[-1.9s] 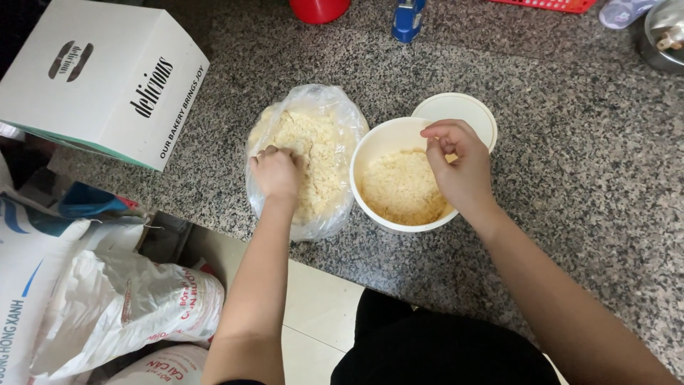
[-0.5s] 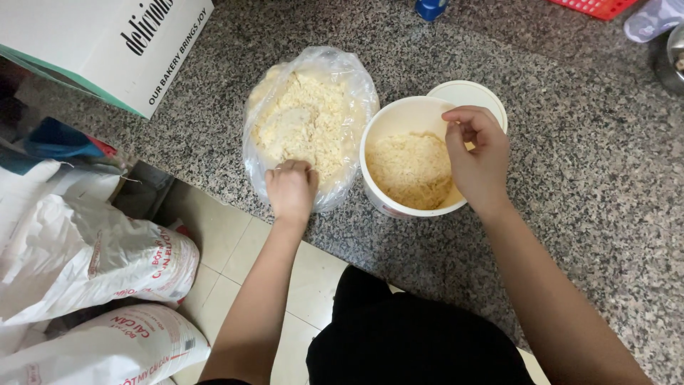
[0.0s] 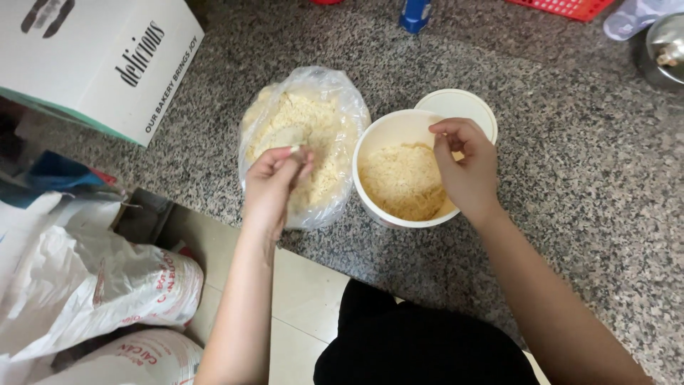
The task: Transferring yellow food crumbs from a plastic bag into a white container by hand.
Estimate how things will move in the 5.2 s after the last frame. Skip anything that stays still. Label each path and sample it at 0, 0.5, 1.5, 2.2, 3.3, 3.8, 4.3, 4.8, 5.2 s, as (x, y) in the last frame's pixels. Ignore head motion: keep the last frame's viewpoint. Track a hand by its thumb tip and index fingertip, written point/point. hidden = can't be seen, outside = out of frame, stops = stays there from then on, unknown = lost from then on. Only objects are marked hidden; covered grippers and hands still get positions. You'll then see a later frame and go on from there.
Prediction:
small pale yellow food clump: (296, 151) (417, 135) (395, 130) (403, 147) (392, 144) (386, 141) (390, 142) stops
left hand: (300, 159)/(299, 151) (414, 142)/(418, 130) (396, 130)/(398, 118) (418, 151)/(420, 144) (414, 140)/(417, 136) (406, 138)/(407, 134) (412, 137)/(414, 134) (413, 142)/(413, 137) (415, 145)/(416, 139)
right hand: (440, 140)/(431, 131) (428, 142)/(428, 129) (440, 141)/(437, 139) (437, 137)/(430, 138) (422, 141)/(422, 134) (435, 134)/(433, 131) (421, 143)/(419, 135) stops

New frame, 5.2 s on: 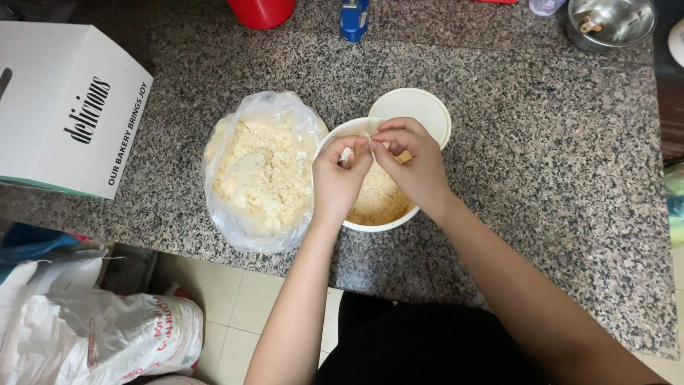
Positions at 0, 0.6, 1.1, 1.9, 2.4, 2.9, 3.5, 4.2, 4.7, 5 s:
small pale yellow food clump: (346, 154) (347, 155) (347, 154) (338, 150) (343, 144) (357, 143) (358, 139) (369, 137) (359, 137) (362, 137)
left hand: (370, 152)/(369, 146) (369, 155)/(368, 146) (370, 155)/(369, 146) (356, 149)/(355, 144) (345, 149)/(361, 133) (357, 153)/(363, 123) (358, 148)/(361, 129) (364, 146)/(364, 137) stops
right hand: (372, 145)/(371, 138) (375, 148)/(373, 140) (375, 147)/(374, 144) (396, 128)/(391, 133) (377, 139)/(384, 147) (371, 149)/(370, 138) (381, 139)/(379, 139) (374, 146)/(376, 138) (391, 134)/(387, 136) (369, 150)/(374, 135)

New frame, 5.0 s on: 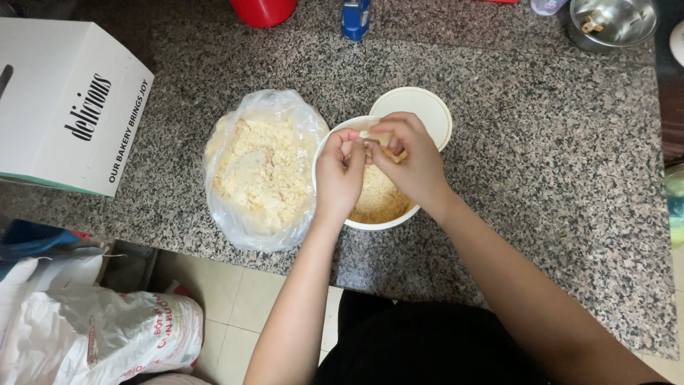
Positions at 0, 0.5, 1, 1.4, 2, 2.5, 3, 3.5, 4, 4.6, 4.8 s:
small pale yellow food clump: (363, 135) (367, 136) (371, 139) (357, 140) (377, 140) (367, 138) (367, 137) (354, 144) (359, 140) stops
left hand: (360, 142)/(364, 138) (364, 143)/(364, 139) (370, 148)/(369, 144) (355, 143)/(355, 131) (376, 151)/(377, 146) (367, 148)/(367, 143) (365, 146)/(365, 142) (361, 146)/(360, 142) (368, 145)/(359, 129) (361, 142)/(359, 128) (362, 143)/(356, 126)
right hand: (370, 148)/(375, 133) (386, 141)/(385, 129) (379, 144)/(379, 139) (388, 135)/(385, 133) (382, 136)/(378, 132) (380, 138)/(379, 129) (388, 132)/(384, 130) (407, 122)/(402, 123) (378, 140)/(372, 131) (376, 142)/(375, 136) (378, 142)/(377, 136)

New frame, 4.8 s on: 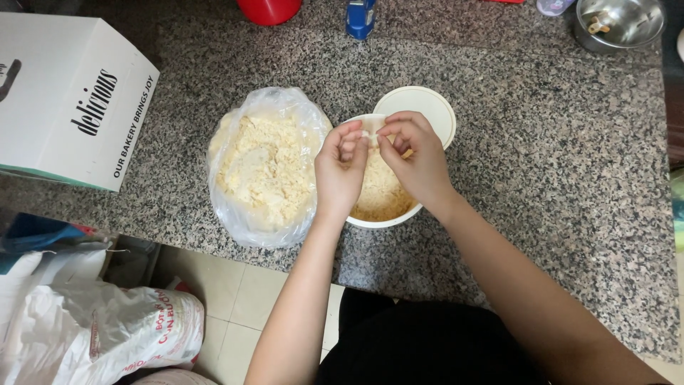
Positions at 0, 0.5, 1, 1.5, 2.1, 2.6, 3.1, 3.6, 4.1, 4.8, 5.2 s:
left hand: (366, 142)/(360, 125) (367, 149)/(371, 137) (370, 146)/(370, 141) (367, 147)/(368, 143) (366, 150)/(373, 132) (365, 148)/(358, 124) (366, 146)/(362, 124) (365, 147)/(365, 126) (365, 148)/(366, 128) (364, 149)/(367, 130) (396, 139)/(384, 118)
right hand: (381, 140)/(381, 135) (383, 139)/(381, 134) (377, 144)/(376, 137) (386, 140)/(385, 137) (379, 142)/(377, 136) (386, 139)/(384, 135) (381, 146)/(382, 141) (384, 142)/(382, 138) (377, 147)/(377, 142) (401, 128)/(393, 147) (415, 113)/(413, 142)

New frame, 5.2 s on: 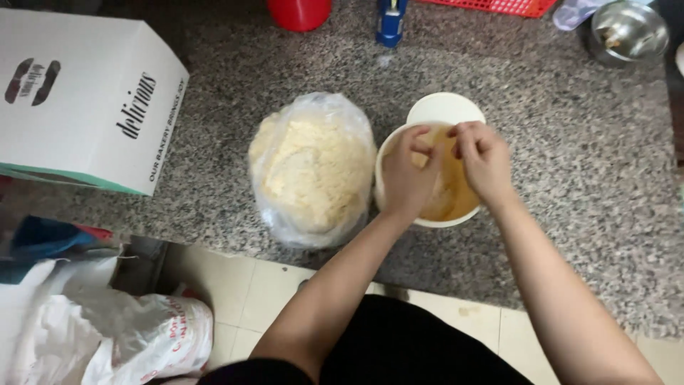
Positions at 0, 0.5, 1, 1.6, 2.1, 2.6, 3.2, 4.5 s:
large pale yellow food clump: hidden hidden hidden (317, 178) (374, 142) (418, 138) (404, 137) (399, 138)
left hand: (440, 152)/(431, 131) (470, 149)/(466, 130) (318, 187)/(317, 181) (326, 185)/(316, 177) (375, 142)/(375, 127) (417, 141)/(417, 127) (416, 142)/(407, 124) (414, 143)/(403, 123)
right hand: (462, 128)/(455, 156) (486, 126)/(483, 130) (459, 121)/(452, 130) (450, 129)/(447, 138) (444, 138)/(441, 140) (432, 144)/(436, 139) (436, 144)/(437, 141) (441, 140)/(440, 132)

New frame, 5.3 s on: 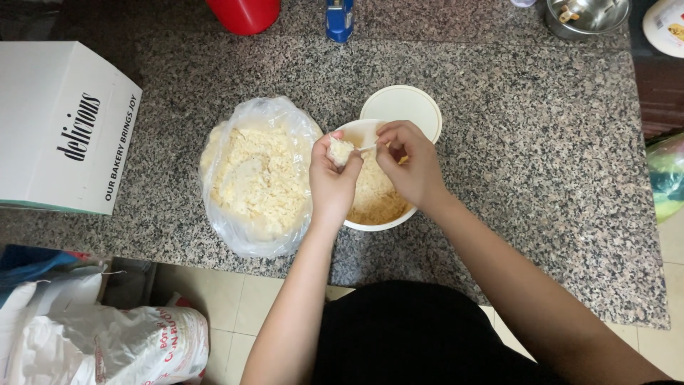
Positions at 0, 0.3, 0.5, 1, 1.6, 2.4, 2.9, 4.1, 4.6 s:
right hand: (381, 146)/(380, 145) (380, 149)/(377, 139) (371, 153)/(373, 148) stops

